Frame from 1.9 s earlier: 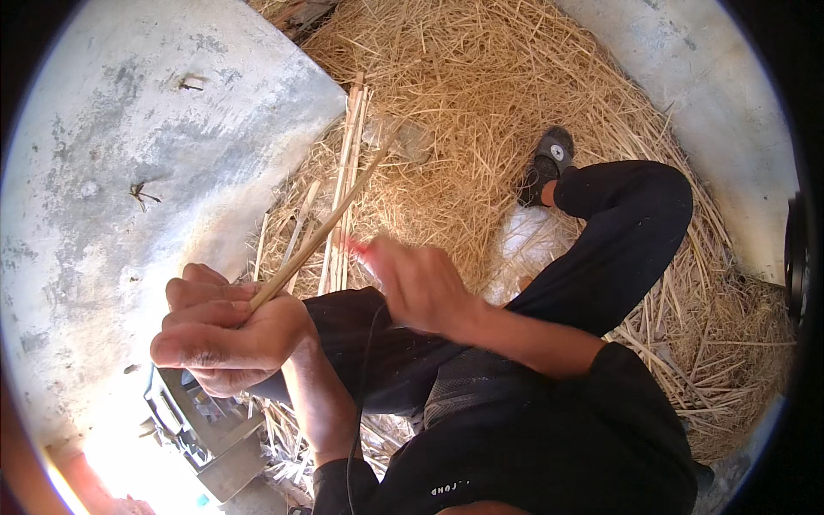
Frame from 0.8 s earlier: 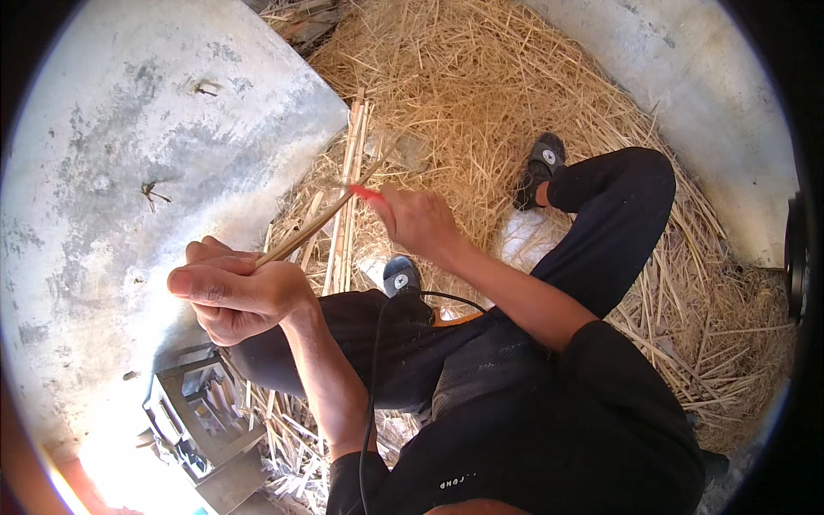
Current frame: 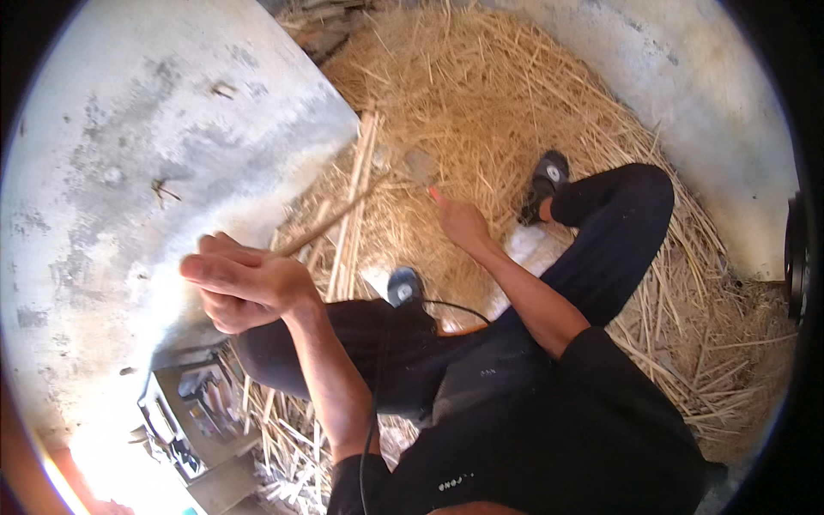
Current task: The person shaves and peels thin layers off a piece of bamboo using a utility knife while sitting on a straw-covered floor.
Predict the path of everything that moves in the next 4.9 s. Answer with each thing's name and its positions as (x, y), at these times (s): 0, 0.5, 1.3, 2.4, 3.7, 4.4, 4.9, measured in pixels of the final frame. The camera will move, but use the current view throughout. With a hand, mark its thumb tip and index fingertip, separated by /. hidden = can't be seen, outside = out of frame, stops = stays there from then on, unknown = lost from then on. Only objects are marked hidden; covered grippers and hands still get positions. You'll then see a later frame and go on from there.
long bamboo strip: (345, 211) (337, 214) (343, 225) (335, 236) (344, 227) (342, 215) (348, 195)
red utility knife: (435, 196) (396, 195) (387, 227) (361, 233) (413, 181) (377, 176) (370, 182)
left hand: (192, 267)/(256, 278) (180, 282)/(250, 280) (199, 280)/(269, 291) (200, 271)/(265, 274) (190, 260)/(257, 267) (180, 270)/(247, 279) (164, 278)/(235, 283)
right hand: (444, 205)/(436, 196) (409, 204)/(414, 214) (399, 244)/(408, 253) (375, 246)/(389, 249) (422, 174)/(418, 207) (389, 185)/(394, 194) (380, 187)/(384, 191)

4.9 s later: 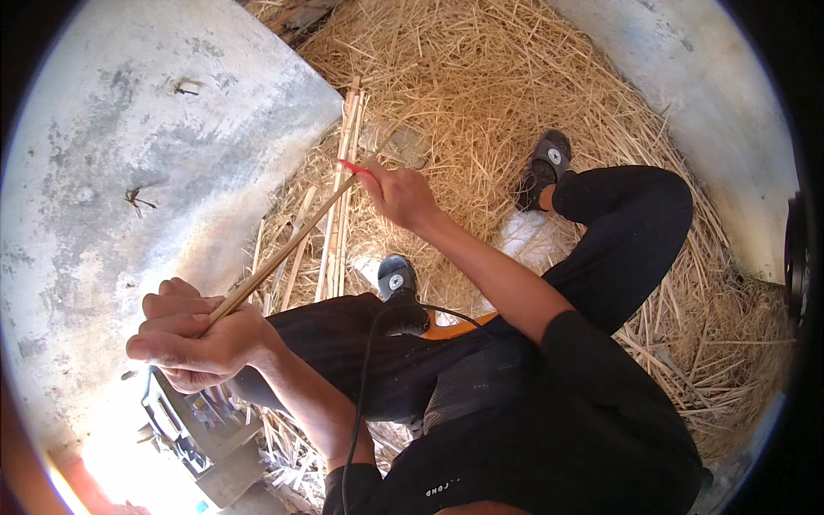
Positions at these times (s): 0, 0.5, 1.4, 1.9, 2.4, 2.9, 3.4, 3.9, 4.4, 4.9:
long bamboo strip: (315, 219) (317, 207) (330, 199) (317, 230) (294, 246) (299, 250) (305, 245) (328, 237) (314, 242) (310, 242)
red utility knife: (355, 170) (372, 161) (388, 181) (384, 199) (418, 180) (363, 136) (368, 182) (357, 236) (352, 225) (365, 214)
left hand: (124, 352)/(198, 336) (167, 417)/(194, 336) (130, 360)/(199, 330) (135, 344)/(205, 357) (130, 350)/(205, 348) (129, 324)/(209, 345) (150, 334)/(227, 329) (173, 337)/(252, 329) (160, 320)/(240, 327) (148, 324)/(228, 333)
right hand: (366, 177)/(372, 178) (385, 163)/(384, 176) (391, 169)/(398, 194) (388, 189)/(402, 214) (417, 186)/(415, 172) (373, 151)/(381, 158) (378, 194)/(392, 217) (368, 248)/(385, 249) (365, 244)/(386, 249) (378, 235)/(390, 248)

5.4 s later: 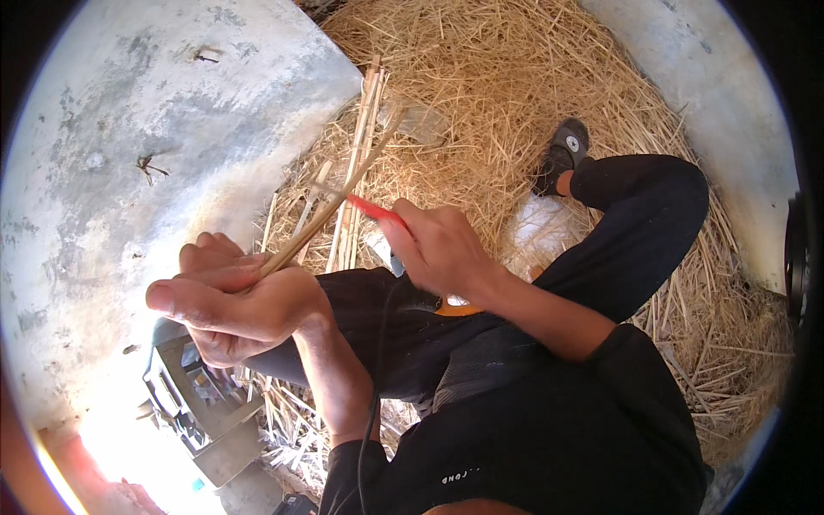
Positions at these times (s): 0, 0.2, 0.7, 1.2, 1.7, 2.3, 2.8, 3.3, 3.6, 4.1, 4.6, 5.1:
long bamboo strip: (336, 202) (330, 210) (320, 215) (328, 205) (294, 191) (230, 209) (229, 162) (198, 155) (201, 141) (239, 157) (247, 145) (251, 136)
red utility knife: (371, 210) (398, 182) (368, 229) (409, 167) (410, 154) (376, 154) (393, 153) (391, 153) (380, 152) (395, 160) (406, 159) (420, 126)
left hand: (142, 297)/(249, 293) (150, 315)/(247, 308) (142, 311)/(244, 300) (161, 284)/(250, 283) (171, 240)/(256, 237) (145, 233)/(216, 239) (161, 167)/(198, 206) (140, 192)/(196, 236) (157, 192)/(209, 231) (266, 285)/(214, 233) (232, 274)/(234, 235) (199, 270)/(226, 249)
right hand: (388, 222)/(407, 235) (409, 202)/(420, 215) (387, 230)/(397, 241) (418, 177)/(432, 186) (421, 178)/(430, 183) (385, 176)/(386, 161) (401, 163)/(408, 155) (396, 163)/(406, 159) (386, 167)/(397, 163) (401, 169)/(411, 164) (412, 172)/(422, 174) (431, 145)/(436, 152)

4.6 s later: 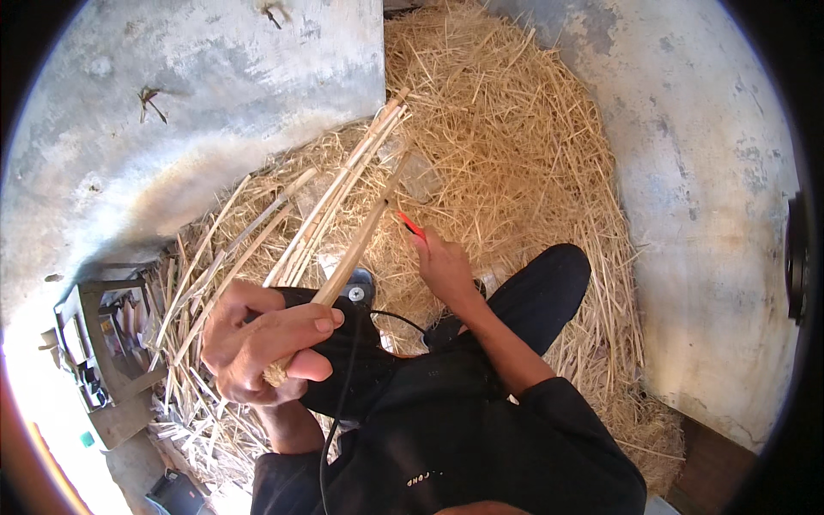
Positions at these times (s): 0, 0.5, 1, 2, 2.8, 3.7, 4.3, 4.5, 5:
long bamboo strip: (363, 238) (366, 226) (367, 209) (400, 242) (397, 246) (407, 236) (428, 246) (417, 248) (412, 246)
red utility knife: (413, 228) (437, 202) (424, 203) (395, 260) (416, 243) (416, 236) (425, 236) (410, 271) (396, 252)
left hand: (346, 385)/(316, 321) (303, 373)/(296, 326) (288, 369)/(274, 321) (325, 387)/(294, 341) (286, 371)/(266, 325) (296, 414)/(262, 318) (370, 402)/(336, 319) (346, 399)/(323, 326) (334, 399)/(316, 332)
right hand: (415, 244)/(420, 246) (441, 225)/(438, 230) (424, 223)/(421, 221) (396, 275)/(408, 272) (410, 266)/(422, 265) (423, 264)/(423, 259) (432, 262)/(433, 260) (422, 279)/(421, 273) (413, 261)/(414, 254)

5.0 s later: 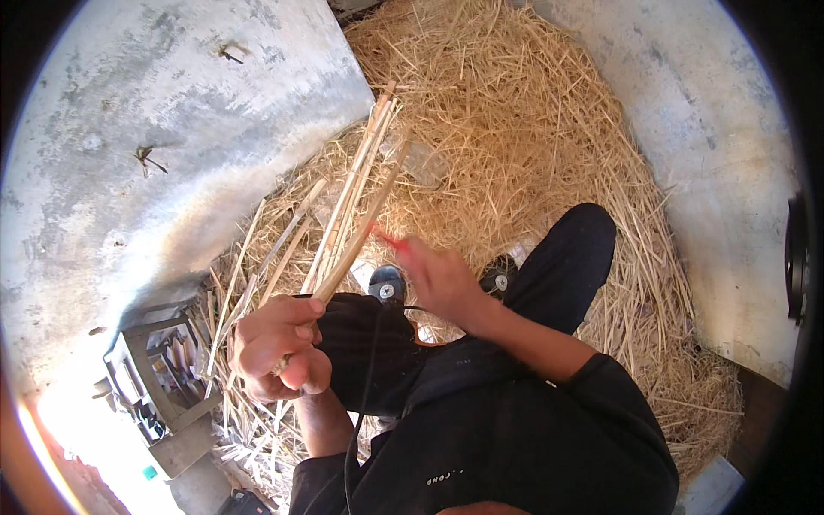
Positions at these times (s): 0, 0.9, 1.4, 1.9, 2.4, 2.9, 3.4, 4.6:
long bamboo strip: (363, 233) (351, 231) (348, 228) (355, 229) (363, 228) (379, 245) (380, 238) (375, 235)
red utility knife: (393, 242) (414, 220) (393, 241) (402, 214) (443, 212) (425, 211) (424, 206) (447, 218)
left hand: (300, 386)/(290, 327) (276, 369)/(270, 315) (262, 372)/(258, 314) (274, 370)/(261, 311) (271, 357)/(266, 302) (247, 363)/(238, 304) (226, 343)/(253, 274) (204, 337)/(231, 295)
right hand: (410, 248)/(413, 241) (422, 244)/(434, 242) (403, 251)/(415, 248) (414, 222)/(424, 216) (440, 210)/(447, 214) (425, 226)/(435, 223) (434, 212)/(435, 224) (448, 231)/(452, 226)

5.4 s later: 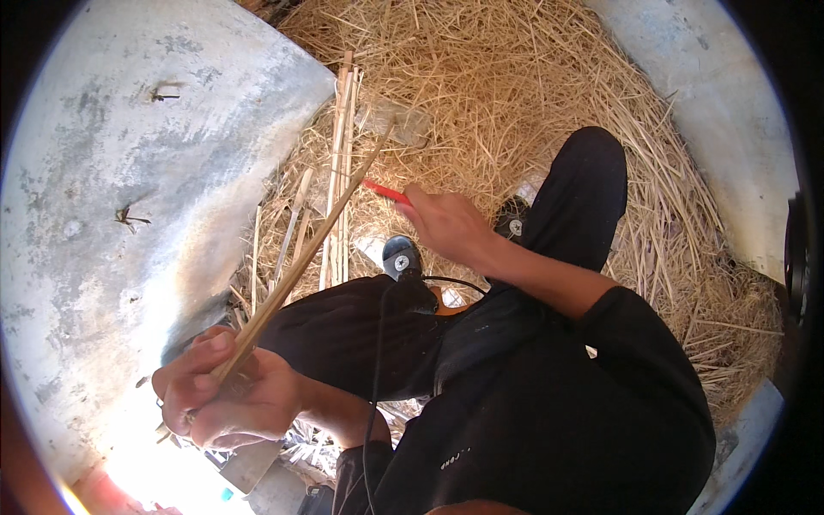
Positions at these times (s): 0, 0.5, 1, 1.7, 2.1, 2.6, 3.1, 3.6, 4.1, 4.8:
long bamboo strip: (321, 237) (305, 245) (313, 235) (300, 250) (306, 225) (315, 228) (326, 234) (326, 226) (318, 213) (333, 227)
red utility knife: (389, 194) (433, 177) (387, 171) (442, 171) (397, 157) (407, 144) (400, 123) (417, 155) (412, 134) (398, 175)
left hand: (179, 424)/(197, 371) (174, 415)/(196, 363) (176, 424)/(178, 353) (159, 398)/(178, 339) (146, 382)/(177, 331) (175, 427)/(194, 365) (220, 400)/(233, 392) (180, 413)/(198, 372) (149, 390)/(179, 356) (181, 420)/(200, 374)
right hand: (407, 203)/(421, 197) (439, 186)/(442, 177) (399, 192)/(417, 192) (448, 184)/(455, 179) (416, 176)/(421, 169) (414, 145)/(421, 140) (410, 153)/(414, 148) (424, 170)/(428, 176) (419, 145)/(420, 163) (404, 174)/(411, 196)

